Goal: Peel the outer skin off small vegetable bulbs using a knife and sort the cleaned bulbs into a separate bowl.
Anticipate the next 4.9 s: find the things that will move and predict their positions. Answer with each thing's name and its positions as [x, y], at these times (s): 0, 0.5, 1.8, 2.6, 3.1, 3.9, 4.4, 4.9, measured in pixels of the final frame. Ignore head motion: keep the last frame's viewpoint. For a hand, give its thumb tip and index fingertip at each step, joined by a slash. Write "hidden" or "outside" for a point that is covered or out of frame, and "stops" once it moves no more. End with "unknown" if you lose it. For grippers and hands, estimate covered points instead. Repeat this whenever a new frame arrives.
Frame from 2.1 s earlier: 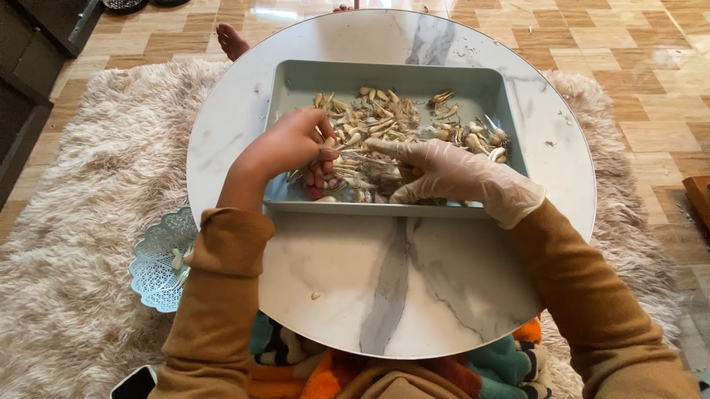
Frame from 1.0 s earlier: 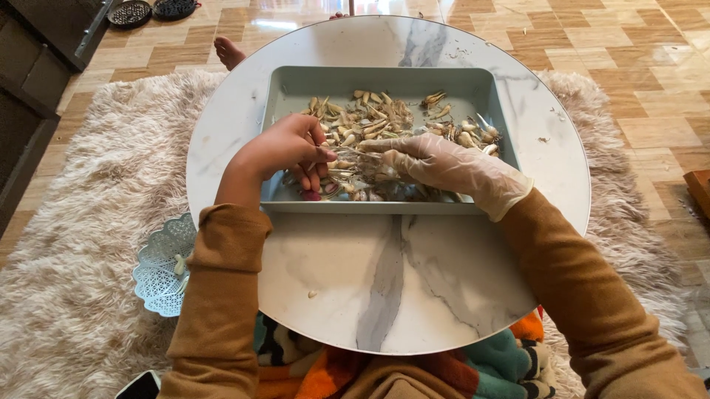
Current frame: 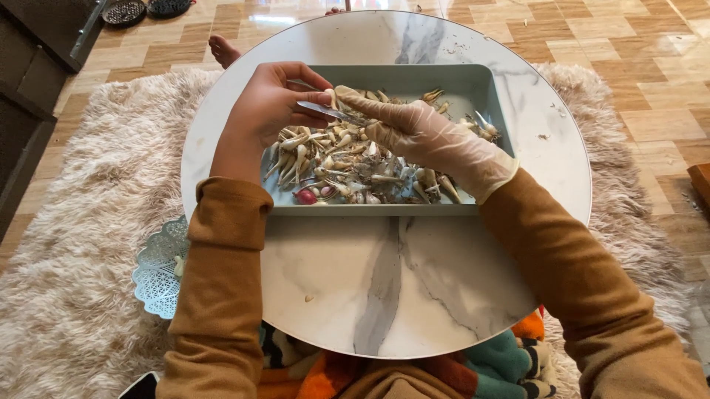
small knife with yellow handle: [349, 119] [344, 127] [344, 128] [349, 135] [344, 140] [340, 134] [343, 139] [340, 133]
small white bulb with stem: [331, 99] [331, 101] [328, 102] [331, 105] stops
left hand: [334, 96]/[330, 92] [329, 95]/[325, 90] [329, 102]/[323, 93] [334, 105]/[330, 98] [332, 108]/[329, 101] [332, 109]/[330, 101] stops
right hand: [368, 129]/[343, 95] [367, 135]/[338, 105] [364, 142]/[334, 111] [368, 148]/[339, 115] [367, 153]/[335, 120] [362, 150]/[332, 118] [364, 154]/[333, 124] [364, 144]/[332, 120]

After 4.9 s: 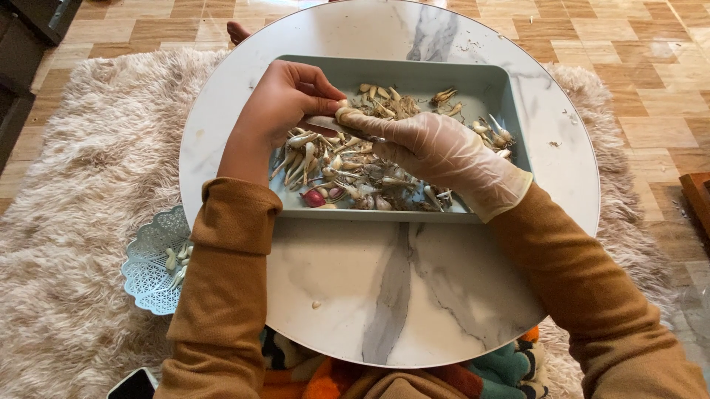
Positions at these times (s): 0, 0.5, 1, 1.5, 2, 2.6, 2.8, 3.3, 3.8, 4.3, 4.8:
small knife with yellow handle: [353, 131] [354, 126] [354, 119] [354, 120] [356, 118] [358, 101] [361, 100] [361, 103] [365, 107] [365, 110] [361, 112]
small white bulb with stem: [343, 105] [340, 102] hidden hidden hidden [343, 81] [343, 82] [343, 82] [348, 84] [347, 83] [342, 85]
left hand: [345, 109]/[341, 101] [340, 103]/[339, 99] [335, 101]/[338, 95] [335, 97]/[339, 95] [335, 96]/[343, 87] [340, 101]/[346, 75] [340, 100]/[343, 78] [343, 101]/[344, 79] [340, 102]/[348, 79] [330, 105]/[345, 76] [323, 108]/[341, 78]
right hand: [377, 144]/[346, 117] [374, 139]/[348, 106] [376, 139]/[349, 102] [378, 137]/[347, 106] [381, 135]/[353, 98] [384, 122]/[357, 81] [394, 125]/[365, 72] [397, 128]/[365, 78] [396, 128]/[372, 80] [392, 134]/[370, 78] [387, 137]/[366, 82]

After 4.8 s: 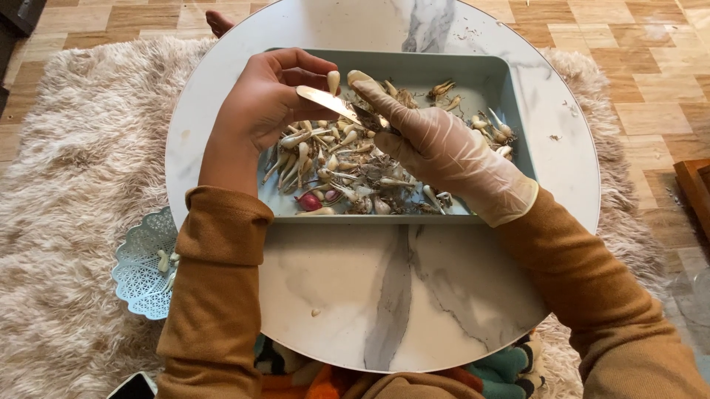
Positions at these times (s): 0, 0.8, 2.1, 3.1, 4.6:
small knife with yellow handle: [355, 114] [354, 121] [355, 125] [348, 128] [586, 146]
left hand: [314, 109]/[332, 76] [323, 106]/[334, 78] [332, 99]/[333, 76] [332, 105]/[328, 76] [326, 96]/[323, 73]
right hand: [384, 139]/[360, 82] [384, 143]/[360, 87] [381, 149]/[358, 93] [381, 146]/[352, 97] [484, 58]/[474, 35]

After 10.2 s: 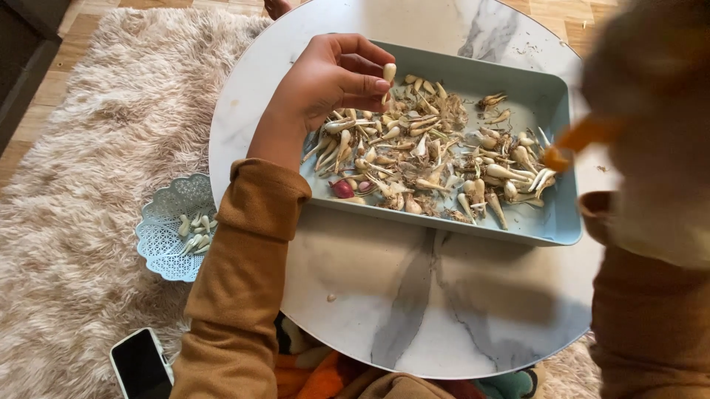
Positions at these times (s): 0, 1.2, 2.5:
small white bulb with stem: [388, 75] hidden [424, 88]
left hand: [391, 86]/[392, 67] [418, 73]/[421, 62] [417, 78]/[413, 69]

